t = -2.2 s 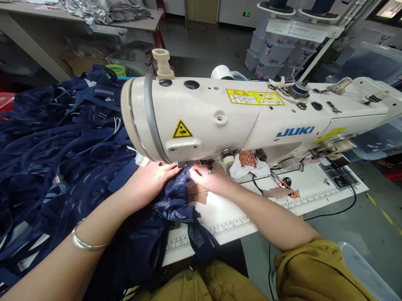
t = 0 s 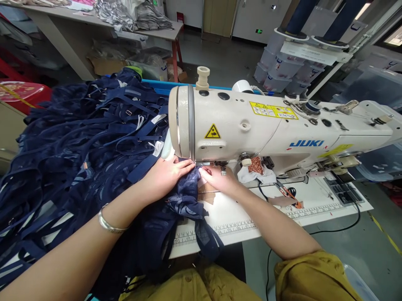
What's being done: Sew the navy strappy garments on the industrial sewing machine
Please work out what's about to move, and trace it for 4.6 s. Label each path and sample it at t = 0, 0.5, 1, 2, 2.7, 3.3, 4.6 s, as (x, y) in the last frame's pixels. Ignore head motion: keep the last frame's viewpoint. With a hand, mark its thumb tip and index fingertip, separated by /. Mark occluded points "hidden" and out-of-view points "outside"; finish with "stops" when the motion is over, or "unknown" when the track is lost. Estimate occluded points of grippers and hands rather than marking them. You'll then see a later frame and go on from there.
navy strappy garment: (185, 199) (185, 199) (182, 199) (170, 199) (161, 204) (149, 206) (151, 203)
thread snips with brown tag: (290, 196) (290, 196) (290, 196) (290, 196) (280, 193) (220, 207) (189, 199)
left hand: (180, 170)/(194, 167) (186, 170)/(197, 165) (181, 168)/(193, 165) (171, 170)/(183, 169) (172, 171)/(169, 174) (166, 177)/(169, 172) (166, 179)/(177, 168)
right hand: (201, 169)/(201, 172) (201, 168)/(200, 167) (200, 167)/(200, 170) (209, 164)/(208, 164) (282, 191)/(281, 183) (221, 196)/(216, 202) (183, 197)/(190, 204)

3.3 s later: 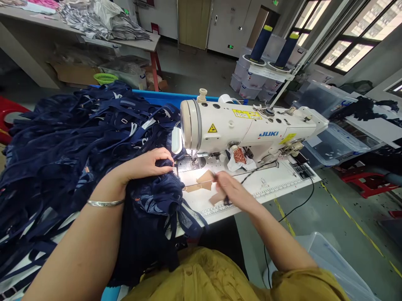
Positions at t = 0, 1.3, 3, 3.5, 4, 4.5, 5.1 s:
navy strappy garment: (160, 195) (159, 195) (174, 202) stops
thread snips with brown tag: (218, 186) (194, 184) (262, 180) stops
right hand: (219, 176)/(215, 183) (192, 179)/(195, 186) (300, 177)/(300, 176) unknown

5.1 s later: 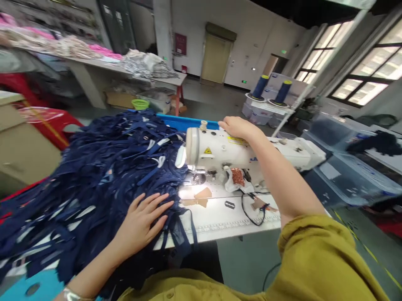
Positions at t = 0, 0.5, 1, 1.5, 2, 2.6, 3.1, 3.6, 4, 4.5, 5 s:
pile of navy strappy garments: (113, 171) (113, 171) (113, 171) (113, 171) (113, 171) (113, 171) (113, 171) (113, 171) (113, 171) (113, 171) (122, 159)
left hand: (164, 217)/(173, 203) (157, 218)/(170, 203) (151, 219)/(164, 204) (134, 220)/(152, 201) (136, 200)/(142, 199) (139, 204)/(147, 202) (147, 201)/(136, 176) (115, 197)/(134, 172) (89, 144)/(85, 138) (98, 158)/(90, 141) (100, 160)/(94, 143)
right hand: (219, 119)/(224, 126) (219, 124)/(223, 132) (217, 124)/(221, 131) (218, 116)/(221, 122) (220, 115)/(223, 122) (220, 112)/(222, 119) (224, 113)/(223, 117) (223, 116)/(222, 119) (167, 89)/(169, 94) (120, 102)/(132, 110) (120, 111)/(127, 123)

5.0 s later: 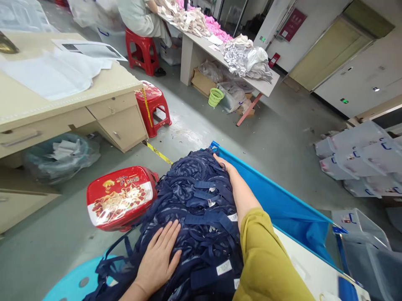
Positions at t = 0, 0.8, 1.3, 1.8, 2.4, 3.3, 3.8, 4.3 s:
pile of navy strappy garments: (192, 226) (192, 262) (199, 269) (200, 261) (202, 248) (204, 257) (199, 249) (201, 255)
left hand: (177, 249)/(181, 226) (194, 286)/(203, 264) (193, 247)/(191, 245) (192, 243)/(193, 237) (189, 243)/(193, 235) (197, 222)/(205, 203) (200, 220)/(195, 219) (199, 200)/(195, 194)
right hand: (212, 152)/(209, 160) (204, 269)/(211, 248) (220, 238)/(211, 216) (248, 188)/(239, 172) (222, 187)/(213, 179) (208, 227)/(209, 216) (217, 173)/(221, 167) (213, 184)/(209, 184)

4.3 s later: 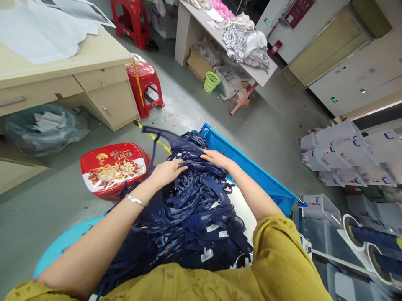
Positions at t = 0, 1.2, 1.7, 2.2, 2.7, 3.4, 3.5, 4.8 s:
pile of navy strappy garments: (187, 209) (185, 215) (185, 212) (187, 205) (184, 192) (183, 192) (184, 198) (165, 222)
left hand: (187, 167)/(184, 164) (180, 189)/(191, 192) (177, 186)/(186, 181) (183, 180)/(187, 180) (182, 184)/(188, 178) (181, 182)/(187, 177) (179, 186)/(184, 185) (193, 210)/(183, 200)
right hand: (200, 155)/(197, 156) (202, 170)/(196, 160) (196, 168)/(195, 168) (206, 138)/(203, 140) unknown

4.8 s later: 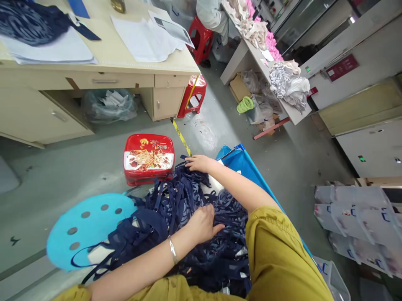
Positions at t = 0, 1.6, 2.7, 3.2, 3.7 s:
pile of navy strappy garments: (192, 226) (200, 225) (218, 243) (199, 229) (204, 223)
left hand: (223, 225)/(211, 211) (202, 161)/(198, 159) unknown
right hand: (195, 168)/(192, 172) (228, 207)/(221, 199) (216, 203)/(203, 189) (214, 204)/(207, 194) (209, 202)/(204, 199)

